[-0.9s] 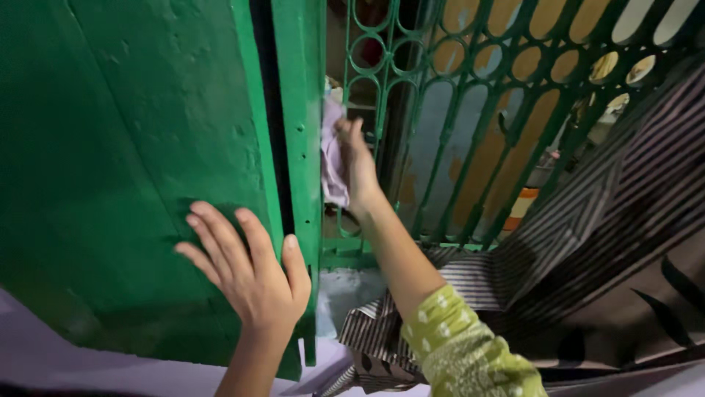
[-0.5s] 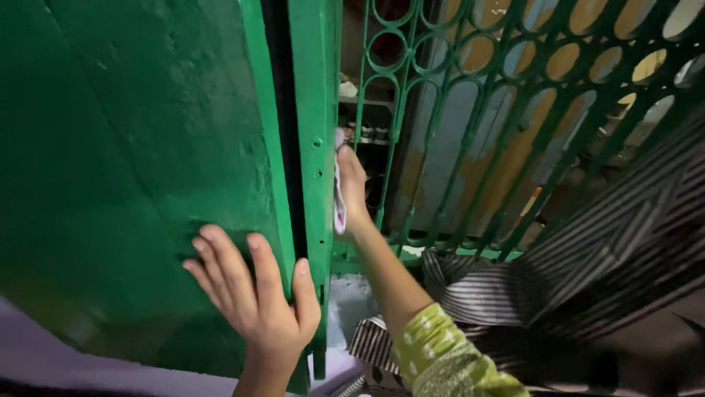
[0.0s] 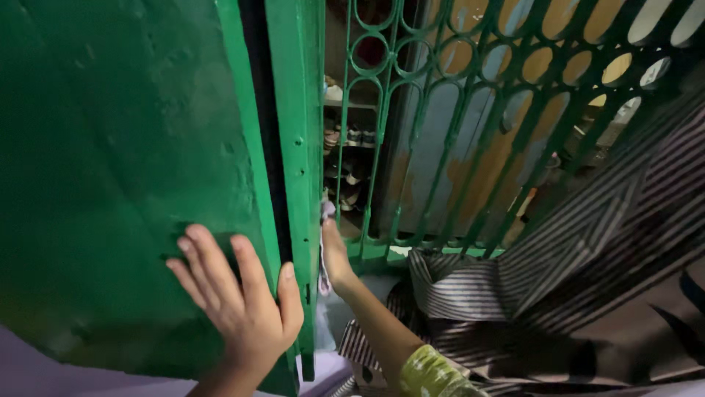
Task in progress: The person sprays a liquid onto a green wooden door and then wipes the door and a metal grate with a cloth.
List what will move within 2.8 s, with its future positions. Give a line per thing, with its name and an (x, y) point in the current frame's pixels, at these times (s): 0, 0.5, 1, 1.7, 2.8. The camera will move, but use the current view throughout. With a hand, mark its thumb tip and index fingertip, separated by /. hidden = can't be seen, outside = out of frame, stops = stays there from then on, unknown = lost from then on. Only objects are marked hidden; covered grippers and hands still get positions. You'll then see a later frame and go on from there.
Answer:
light purple cloth: (324, 245) (335, 211) (325, 185) (326, 260) (326, 185)
left hand: (287, 267)/(234, 235) (285, 270)/(234, 240) (288, 275)/(239, 246) (283, 280)/(234, 251) (286, 276)/(245, 249)
right hand: (330, 222)/(314, 225) (343, 200)/(343, 178) (332, 155)/(317, 154) (329, 237)/(320, 234) (331, 176)/(320, 163)

